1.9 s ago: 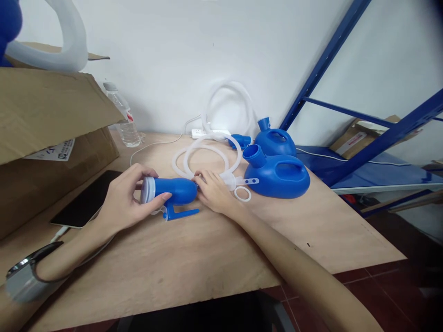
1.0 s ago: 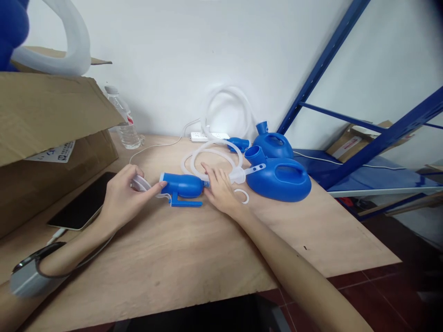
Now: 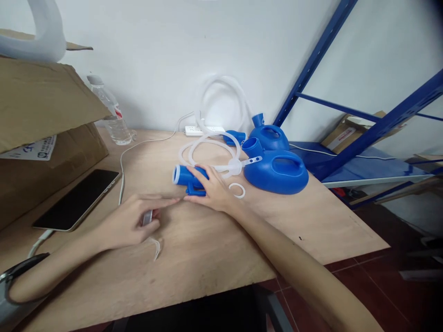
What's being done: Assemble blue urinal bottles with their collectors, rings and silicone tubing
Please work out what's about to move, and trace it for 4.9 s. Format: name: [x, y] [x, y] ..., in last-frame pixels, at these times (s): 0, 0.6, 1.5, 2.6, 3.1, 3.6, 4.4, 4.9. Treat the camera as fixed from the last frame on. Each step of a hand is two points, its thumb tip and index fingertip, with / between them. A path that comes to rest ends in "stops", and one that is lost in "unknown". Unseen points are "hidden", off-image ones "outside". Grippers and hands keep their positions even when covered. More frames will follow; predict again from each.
blue collector cup with handle: [192, 177] [188, 181] [184, 186] [189, 188] [186, 192] [183, 195] [177, 193] [174, 190]
translucent lid with tab: [147, 219] [161, 196] stops
white silicone ring: [176, 174] [172, 180] [164, 182] stops
left hand: [155, 216]/[180, 205] [170, 186]/[171, 188] [162, 189]/[151, 197] [175, 189]/[171, 175] [181, 202]/[180, 180] [178, 204]/[179, 182] [173, 197]/[167, 182] [169, 188]/[162, 177]
right hand: [182, 200]/[184, 167] [181, 206]/[183, 169] [182, 212]/[180, 177] [210, 182]/[202, 180] [207, 183]/[196, 181] [195, 177]/[192, 179] [194, 173]/[195, 175] [192, 178]/[187, 185]

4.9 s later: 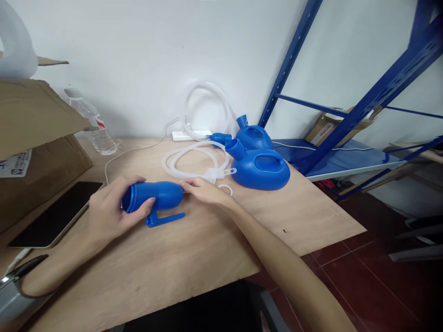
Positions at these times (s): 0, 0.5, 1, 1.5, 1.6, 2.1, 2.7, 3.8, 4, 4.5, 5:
blue collector cup with handle: [156, 196] [154, 193] [149, 184] [150, 184] [152, 182] [162, 189] [171, 196] [162, 192] [162, 194] [162, 204] [157, 188]
coiled silicone tubing with cap: [197, 160] [197, 159] [194, 159] [192, 157] [192, 156] [194, 156] [205, 145] [194, 159] [193, 159] stops
left hand: [150, 194]/[144, 184] [145, 189]/[138, 182] [136, 174]/[135, 180] [139, 177]/[136, 175] [140, 177]/[138, 175] [154, 188]/[147, 177] [167, 207]/[168, 190] [153, 189]/[147, 181] [154, 200]/[150, 184] [152, 213]/[152, 196] [143, 172]/[143, 188]
right hand: [177, 182]/[172, 190] [177, 179]/[174, 184] [179, 175]/[173, 179] [178, 176]/[177, 175] [179, 173]/[177, 174] [186, 172]/[185, 175] [188, 173]/[187, 177] [184, 191]/[181, 186] [185, 191]/[182, 189] [187, 193]/[183, 196] [185, 188]/[183, 182]

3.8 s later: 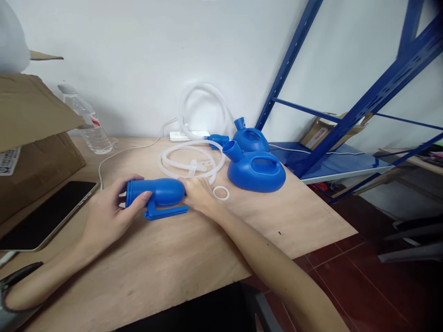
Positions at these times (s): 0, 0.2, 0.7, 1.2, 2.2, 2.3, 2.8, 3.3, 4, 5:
blue collector cup with handle: [158, 193] [158, 195] [158, 206] [153, 189] [151, 202] [152, 194] [144, 182] [157, 174] [153, 174] [168, 175]
white silicone ring: [221, 193] [221, 193] [221, 193] [221, 193] [221, 193] [221, 193] [221, 193] [221, 193] [221, 196] [171, 154]
left hand: [149, 189]/[143, 182] [149, 201]/[146, 184] [148, 215]/[147, 197] [139, 173]/[138, 189] [137, 211]/[146, 199] [128, 189]/[135, 184] [137, 175]/[134, 168] [146, 170]/[145, 165] [145, 180]/[139, 163] [169, 175]/[173, 154]
right hand: [181, 192]/[178, 187] [181, 192]/[178, 190] [183, 194]/[180, 197] [182, 189]/[180, 183] [178, 194]/[178, 198] [178, 188]/[179, 191] [178, 189]/[177, 181] [183, 185]/[187, 164] [223, 199]/[217, 190] [177, 154]/[174, 144]

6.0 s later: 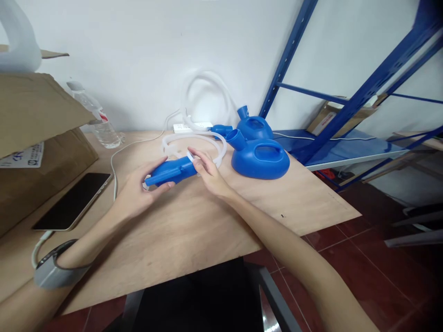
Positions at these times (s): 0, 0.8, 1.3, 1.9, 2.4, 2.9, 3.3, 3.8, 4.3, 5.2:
blue collector cup with handle: [171, 172] [161, 171] [162, 174] [167, 178] [172, 183] [177, 189] [176, 195] [176, 195] [162, 171] [173, 181]
white silicone ring: [192, 160] [188, 165] [188, 168] [193, 174] [199, 181] [205, 186] [204, 190] [204, 189] [188, 163] [195, 178]
left hand: [176, 181]/[167, 156] [167, 173]/[159, 163] [173, 180]/[166, 169] [176, 181]/[171, 169] [180, 187]/[174, 175] [185, 196]/[183, 175] [186, 211]/[183, 179] [188, 206]/[185, 181] [174, 176]/[160, 158] [171, 173]/[167, 173]
right hand: [194, 158]/[186, 147] [194, 159]/[185, 147] [192, 161]/[183, 152] [194, 160]/[182, 162] [197, 168]/[183, 166] [195, 154]/[182, 167] [191, 159]/[177, 173] [191, 161]/[178, 173] [192, 165]/[185, 163] [203, 171]/[195, 169]

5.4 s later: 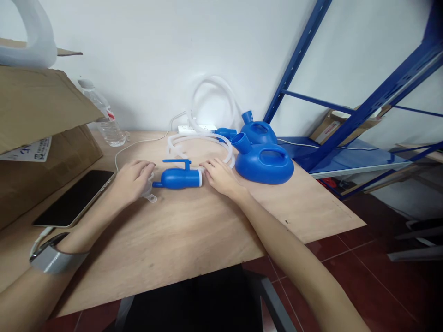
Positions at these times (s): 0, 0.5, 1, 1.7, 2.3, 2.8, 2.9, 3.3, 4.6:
white silicone ring: hidden [149, 171] [177, 161] [228, 142] [214, 147] [209, 149] stops
blue wide-mouth urinal bottle: [264, 163] [264, 163] [263, 165] [248, 170] stops
left hand: [153, 164]/[157, 170] [157, 172]/[153, 168] unknown
right hand: [207, 170]/[199, 166] [225, 147]/[220, 134] [239, 144]/[244, 142] [216, 153]/[221, 151] [212, 155]/[217, 141] [211, 159]/[208, 139] stops

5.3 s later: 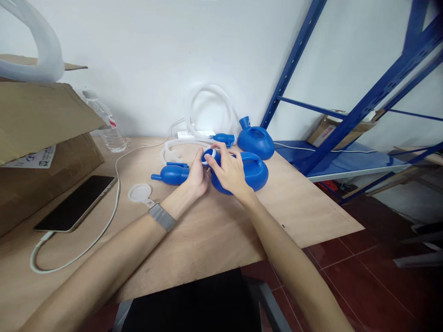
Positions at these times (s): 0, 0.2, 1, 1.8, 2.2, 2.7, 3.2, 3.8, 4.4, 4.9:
white silicone ring: [208, 156] [209, 156] [209, 157] [199, 157] stops
blue wide-mouth urinal bottle: [239, 172] [239, 173] [239, 172] [234, 184] stops
left hand: [203, 146]/[212, 148] [202, 147]/[211, 149] [204, 148]/[209, 147] [196, 147]/[209, 150] [194, 152]/[201, 151] [194, 152]/[202, 149] [195, 151]/[204, 147] [195, 152]/[199, 152] [197, 151]/[207, 148] [201, 149]/[206, 146]
right hand: [209, 153]/[209, 147] [209, 151]/[208, 146] [210, 154]/[206, 145] [208, 169]/[206, 137] [206, 175]/[198, 148] [206, 171]/[200, 148] [206, 171]/[199, 149] [206, 171]/[195, 156] [206, 173]/[200, 146] [205, 173]/[200, 147]

